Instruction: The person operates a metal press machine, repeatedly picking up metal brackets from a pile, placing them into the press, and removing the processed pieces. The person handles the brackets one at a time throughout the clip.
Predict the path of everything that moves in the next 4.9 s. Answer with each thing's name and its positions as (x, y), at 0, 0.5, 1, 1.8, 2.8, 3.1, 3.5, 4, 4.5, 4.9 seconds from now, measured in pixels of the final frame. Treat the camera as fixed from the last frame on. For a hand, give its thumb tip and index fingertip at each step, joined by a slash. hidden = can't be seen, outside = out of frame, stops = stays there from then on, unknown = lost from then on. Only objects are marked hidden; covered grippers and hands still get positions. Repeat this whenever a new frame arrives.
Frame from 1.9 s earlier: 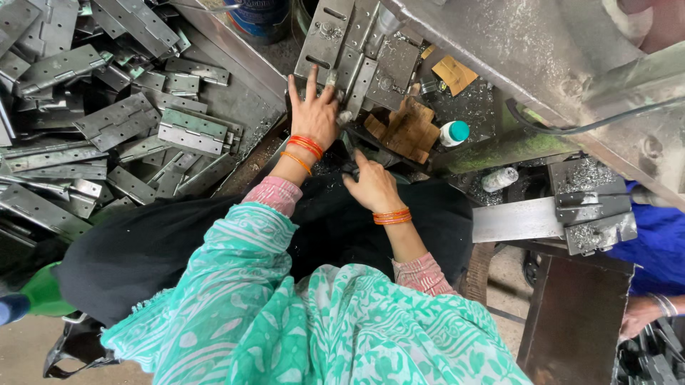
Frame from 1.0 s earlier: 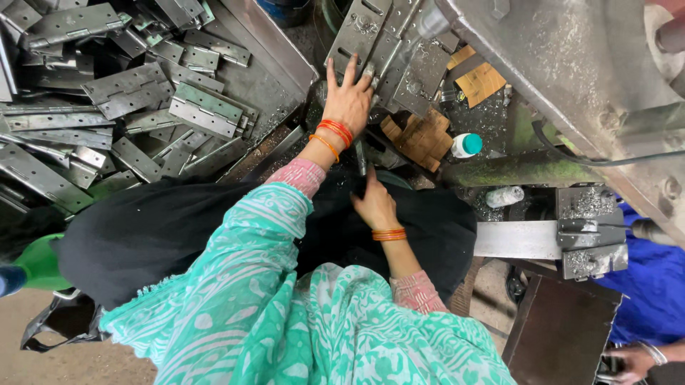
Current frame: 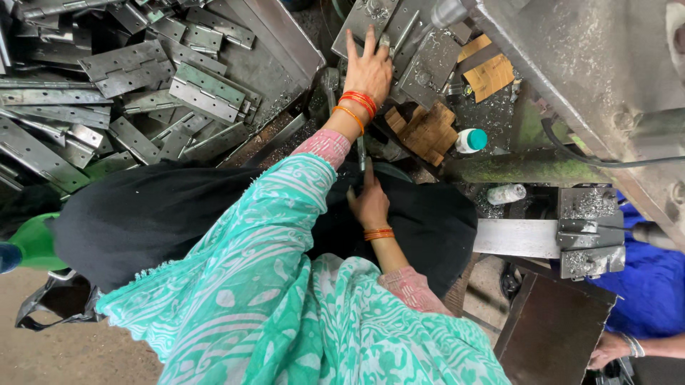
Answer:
steel butt hinge: (405, 35) (405, 30) (410, 26) (410, 16) (384, 70) (364, 74) (386, 80) (377, 84) (392, 71) (391, 57)
bent metal press lever with black grip: (362, 153) (364, 140) (361, 150) (353, 162) (407, 148) (410, 141) (406, 147) (406, 147) (409, 134) (411, 124)
left hand: (389, 66)/(384, 55) (386, 64)/(385, 59) (392, 62)/(387, 55) (389, 48)/(388, 39) (356, 92)/(359, 83) (338, 77)/(343, 70) (359, 63)/(362, 56) (345, 87)/(345, 55) (356, 111)/(369, 88) (363, 95)/(373, 79)
right hand: (349, 188)/(372, 155) (361, 168)/(378, 145) (352, 184)/(374, 151) (343, 193)/(365, 159) (358, 171)/(378, 150) (364, 137)/(389, 115) (401, 110)/(413, 98) (375, 119)/(381, 100) (377, 119)/(379, 103) (371, 161)/(386, 143)

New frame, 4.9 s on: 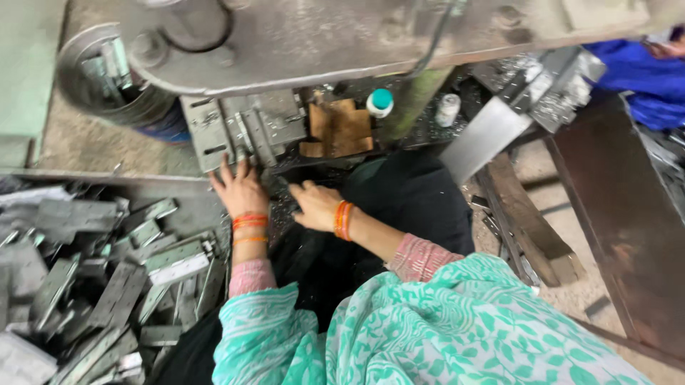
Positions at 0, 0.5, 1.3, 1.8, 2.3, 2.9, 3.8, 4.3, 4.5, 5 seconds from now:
steel butt hinge: (250, 137) (266, 129) (258, 127) (255, 126) (250, 117) (253, 116) (260, 112) (255, 105) (250, 96) (246, 106)
bent metal press lever with black grip: (278, 182) (287, 188) (288, 197) (300, 187) (302, 192) (290, 209) (290, 206) (288, 207) (297, 191) (286, 181)
left hand: (258, 176)/(255, 159) (273, 160)/(263, 157) (261, 163)/(255, 157) (265, 164)/(261, 151) (258, 149)/(248, 140) (256, 148)/(250, 148) (260, 143)/(255, 142) (257, 133)/(253, 132) (256, 123)/(249, 124) (248, 141)/(245, 126)
right hand: (297, 216)/(298, 193) (306, 217)/(307, 188) (313, 227)/(308, 189) (313, 224)/(318, 194) (316, 228)/(316, 190) (313, 237)/(309, 200) (316, 234)/(312, 196) (315, 237)/(310, 201) (317, 227)/(314, 189) (303, 215)/(304, 181)

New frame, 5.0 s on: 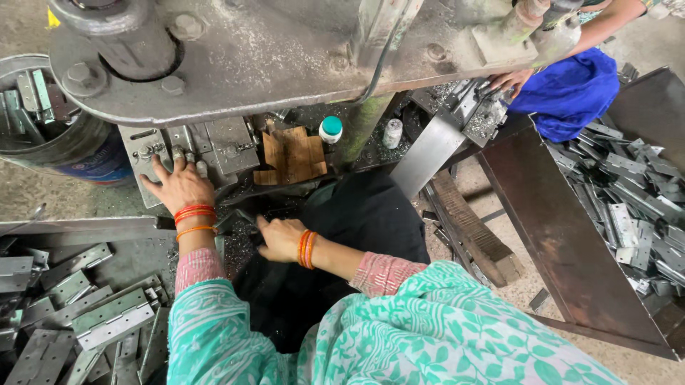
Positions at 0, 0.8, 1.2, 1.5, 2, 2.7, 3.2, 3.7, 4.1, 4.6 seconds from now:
steel butt hinge: (190, 143) (184, 175) hidden hidden hidden (122, 294) stops
steel butt hinge: (113, 319) (113, 319) (113, 319) (111, 322) (119, 321) (89, 320) (168, 207) (205, 176) (199, 154) (195, 152)
bent metal press lever with black grip: (245, 217) (253, 225) (233, 244) (232, 241) (231, 244) (233, 241) (239, 231) (241, 229) (242, 229) (246, 238)
left hand: (197, 179)/(192, 164) (181, 200)/(165, 189) (154, 290)/(129, 297) (138, 313)/(110, 337) (139, 319)/(110, 345) (106, 315)/(72, 343) (153, 213)/(109, 212) (226, 217)/(210, 201) (206, 203)/(201, 189) (207, 196)/(199, 185)
right hand: (265, 250)/(262, 215) (273, 259)/(269, 226) (254, 266)/(248, 239) (252, 262)/(248, 234) (254, 265)/(247, 235) (257, 263)/(249, 233) (259, 256)/(252, 224) (259, 257)/(255, 225) (265, 262)/(256, 222) (265, 266)/(258, 230)

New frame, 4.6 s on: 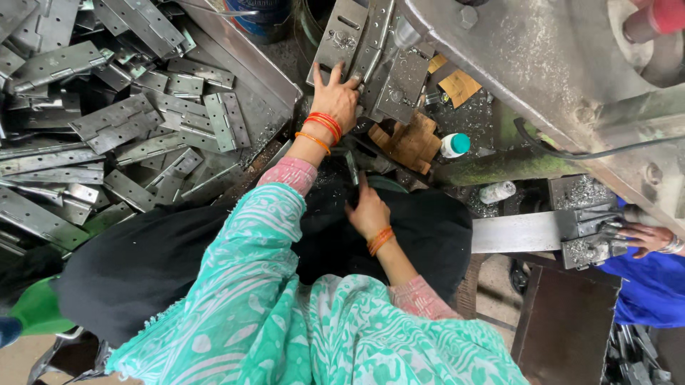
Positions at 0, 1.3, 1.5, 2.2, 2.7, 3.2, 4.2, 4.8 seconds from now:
steel butt hinge: (371, 66) (368, 55) (369, 52) (348, 52) (330, 65) (328, 57) (328, 66) (340, 66)
bent metal press lever with black grip: (352, 167) (347, 158) (349, 156) (356, 146) (355, 174) (358, 166) (355, 171) (361, 165)
left hand: (354, 109)/(355, 95) (355, 85)/(353, 80) (362, 79)/(359, 74) (353, 77)/(350, 67) (339, 80)/(341, 67) (337, 77)/(336, 65) (333, 91)/(336, 80) (339, 90)/(347, 75)
right hand: (348, 201)/(364, 168) (345, 195)/(360, 168) (346, 194)/(360, 166) (349, 188)/(367, 158) (343, 221)/(361, 185) (348, 214)/(362, 178) (347, 215)/(364, 182) (352, 211)/(369, 178)

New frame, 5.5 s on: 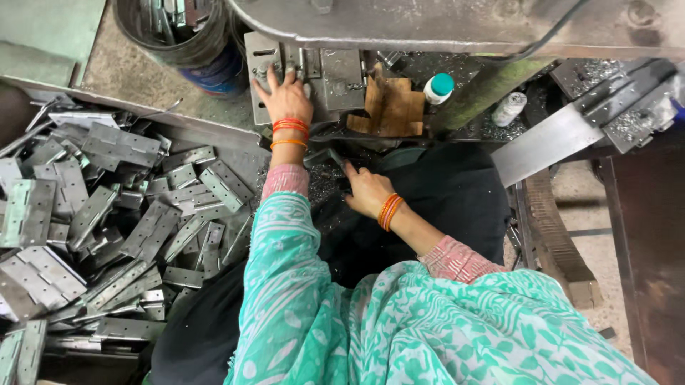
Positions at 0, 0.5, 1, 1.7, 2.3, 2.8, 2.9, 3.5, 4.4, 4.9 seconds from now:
steel butt hinge: (303, 64) (308, 58) (307, 63) (309, 85) (317, 75) (338, 91) (335, 91) (362, 85) stops
bent metal press lever with black grip: (336, 158) (343, 166) (346, 173) (335, 159) (338, 156) (341, 155) (342, 154) (348, 151) stops
left hand: (300, 91)/(298, 83) (303, 81)/(302, 73) (302, 79)/(299, 70) (311, 133)/(301, 126) (305, 120)/(290, 95) (292, 137)/(291, 118) (291, 137)/(290, 116) (296, 149)/(280, 137) (439, 201)/(440, 188) (459, 216)/(462, 203)
right hand: (347, 199)/(348, 160) (351, 204)/(354, 164) (354, 209)/(357, 170) (344, 193)/(348, 159) (342, 192)/(349, 156) (341, 192)/(349, 157) (340, 193)/(348, 158) (382, 205)/(378, 173) (359, 203)/(355, 193) (369, 198)/(363, 186)

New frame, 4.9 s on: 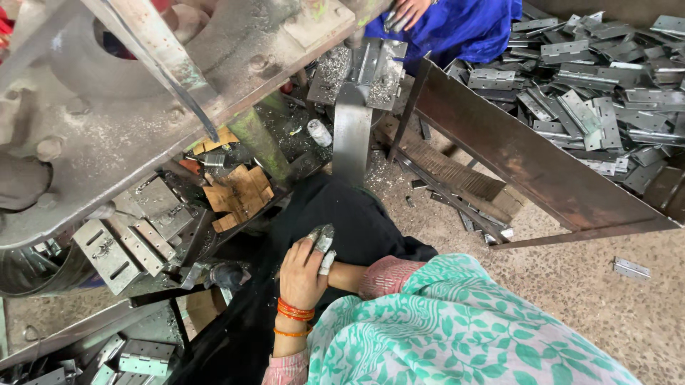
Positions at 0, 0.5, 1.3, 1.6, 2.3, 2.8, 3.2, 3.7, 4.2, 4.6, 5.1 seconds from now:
steel butt hinge: (144, 245) (144, 245) (144, 245) (144, 245) (171, 235) (165, 252) (188, 249) (167, 250) (171, 234) (167, 234) (161, 235)
bent metal press lever with black grip: (201, 269) (201, 269) (201, 269) (201, 269) (201, 269) (201, 269) (201, 269) (201, 269) (210, 279) (228, 276) (241, 282)
left hand: (329, 258)/(322, 247) (310, 286)/(305, 270) (268, 326)/(274, 308) (147, 280)/(155, 252) (201, 259)/(189, 244) (185, 252)/(180, 245) (179, 247)/(175, 242) (179, 253)/(156, 248) (206, 248)/(195, 240) (198, 249)/(195, 239) (192, 246)/(189, 239)
right hand: (288, 275)/(279, 269) (332, 217)/(316, 213) (362, 184)/(333, 182) (315, 225)/(295, 226) (291, 260)/(274, 261) (292, 241)/(277, 241) (242, 226)/(236, 217) (217, 243)/(205, 236) (263, 283)/(244, 256) (279, 284)/(259, 266) (285, 291)/(267, 277)

